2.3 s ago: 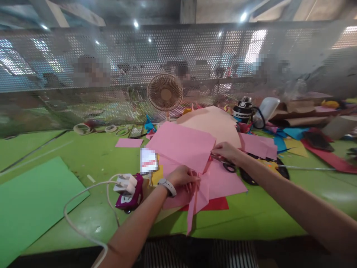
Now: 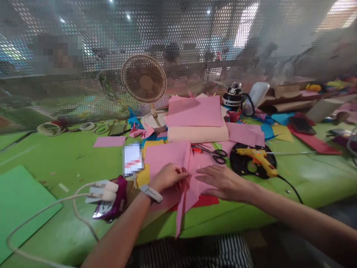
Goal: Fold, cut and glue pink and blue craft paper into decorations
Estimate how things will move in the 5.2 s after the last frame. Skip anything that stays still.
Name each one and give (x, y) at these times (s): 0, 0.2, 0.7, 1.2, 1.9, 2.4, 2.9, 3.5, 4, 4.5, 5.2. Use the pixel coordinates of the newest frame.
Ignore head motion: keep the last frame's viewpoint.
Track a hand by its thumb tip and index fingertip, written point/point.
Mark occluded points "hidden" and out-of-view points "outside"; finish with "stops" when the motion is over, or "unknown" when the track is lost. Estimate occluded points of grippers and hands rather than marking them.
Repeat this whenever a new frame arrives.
folded pink origami piece: (187, 186) (188, 185) (187, 188) (196, 175) (195, 178) (196, 177) (198, 178) (198, 177) stops
left hand: (193, 174)/(184, 181) (192, 173)/(183, 177) (189, 169)/(182, 172) (191, 175)/(187, 176) (191, 190)/(193, 182) (189, 188)/(195, 174) (196, 186)/(198, 173) (197, 186)/(199, 174) (197, 186)/(198, 174) (197, 187)/(199, 175) (205, 172)/(191, 179)
right hand: (204, 190)/(195, 179) (201, 186)/(200, 177) (197, 184)/(201, 180) (201, 170)/(199, 165) (204, 177)/(202, 179) (205, 179)/(204, 181) (207, 177)/(203, 178) (202, 167)/(205, 171) (202, 170)/(206, 174) (200, 176)/(207, 176) (205, 176)/(209, 175)

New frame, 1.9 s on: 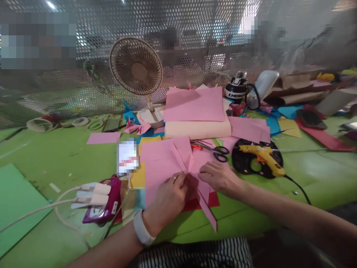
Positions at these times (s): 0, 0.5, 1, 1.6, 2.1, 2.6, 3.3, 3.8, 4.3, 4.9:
left hand: (189, 191)/(191, 183) (186, 190)/(193, 175) (194, 187)/(197, 173) (195, 187)/(197, 175) (195, 188)/(197, 175) (195, 189)/(197, 176) (204, 173)/(189, 180) (199, 174)/(186, 179) (191, 173)/(186, 177) (191, 173)/(186, 177)
right hand: (203, 177)/(200, 180) (204, 180)/(203, 182) (206, 178)/(202, 179) (201, 167)/(204, 171) (201, 169)/(206, 173) (199, 177)/(207, 176) (204, 176)/(208, 176) (203, 177)/(209, 175) (203, 177)/(209, 175) (204, 175)/(208, 178)

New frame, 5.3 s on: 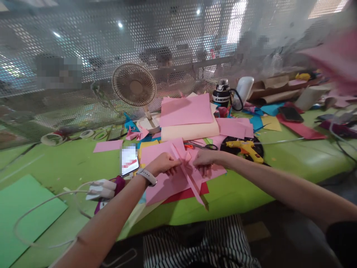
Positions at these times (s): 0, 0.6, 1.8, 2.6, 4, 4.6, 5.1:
folded pink origami piece: (189, 168) (187, 167) (181, 164) (174, 159) (166, 148) stops
left hand: (185, 162)/(177, 171) (177, 157)/(174, 168) (175, 155)/(177, 163) (175, 158)/(176, 159) (169, 154)/(172, 154) (169, 155)/(173, 158) (177, 159)/(179, 158)
right hand: (195, 168)/(198, 172) (195, 164)/(196, 166) (190, 163)/(189, 164) (189, 168)/(177, 168) (180, 168)/(180, 170) (181, 164)/(181, 163) (182, 162)/(181, 160)

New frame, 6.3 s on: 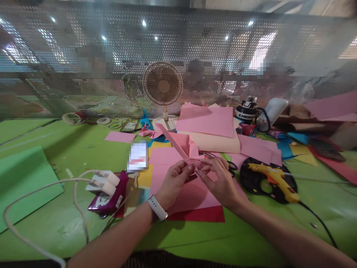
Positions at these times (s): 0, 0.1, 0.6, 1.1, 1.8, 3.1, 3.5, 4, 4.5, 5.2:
folded pink origami piece: (186, 151) (185, 151) (185, 153) (186, 153) (186, 153) (186, 154) (187, 165) (179, 167) (179, 168) (177, 169)
left hand: (195, 165)/(197, 166) (193, 164)/(195, 165) (192, 165)/(193, 164) (193, 165)/(194, 165) (193, 165)/(195, 167) (193, 165)/(195, 168) (198, 172)/(197, 183) (193, 165)/(197, 170) (195, 167)/(197, 170) (194, 167)/(197, 173)
right hand: (200, 171)/(200, 164) (206, 167)/(208, 161) (199, 171)/(199, 178) (200, 169)/(200, 177) (199, 170)/(200, 179) (197, 172)/(193, 181) (203, 179)/(203, 189) (205, 171)/(202, 172) (205, 167)/(201, 172) (207, 168)/(203, 172)

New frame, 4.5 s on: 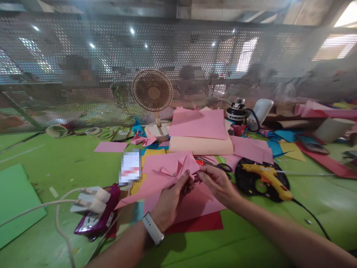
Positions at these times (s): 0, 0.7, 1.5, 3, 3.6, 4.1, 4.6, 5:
folded pink origami piece: (173, 177) (171, 178) (177, 181) (186, 170) (185, 182) (181, 179) (180, 173) (183, 168)
left hand: (189, 175)/(192, 178) (188, 175)/(193, 181) (196, 181)/(198, 193) (169, 162)/(185, 166) (179, 165)/(185, 174) (182, 167)/(188, 171) (183, 168)/(187, 171) (186, 172)/(188, 169)
right hand: (199, 174)/(196, 179) (201, 174)/(198, 179) (202, 173)/(205, 182) (218, 176)/(212, 170) (198, 194)/(187, 193) (197, 201)/(188, 197) (194, 194)/(193, 197) (199, 178)/(199, 182)

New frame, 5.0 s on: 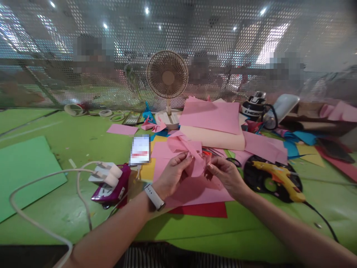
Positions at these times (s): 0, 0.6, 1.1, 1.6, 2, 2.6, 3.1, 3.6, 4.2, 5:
left hand: (196, 159)/(198, 157) (199, 161)/(200, 161) (200, 163)/(202, 161) (200, 162)/(202, 161) (201, 163)/(203, 160) (202, 162)/(203, 164) (199, 160)/(201, 161) (198, 160)/(202, 160) (196, 158)/(198, 157) (208, 172)/(200, 165)
right hand: (208, 167)/(207, 171) (207, 165)/(210, 173) (207, 162)/(212, 172) (207, 163)/(217, 174) (207, 162)/(215, 173) (206, 165)/(214, 175) (209, 161)/(211, 169) (201, 168)/(203, 177) (204, 168)/(202, 177) (208, 165)/(213, 177)

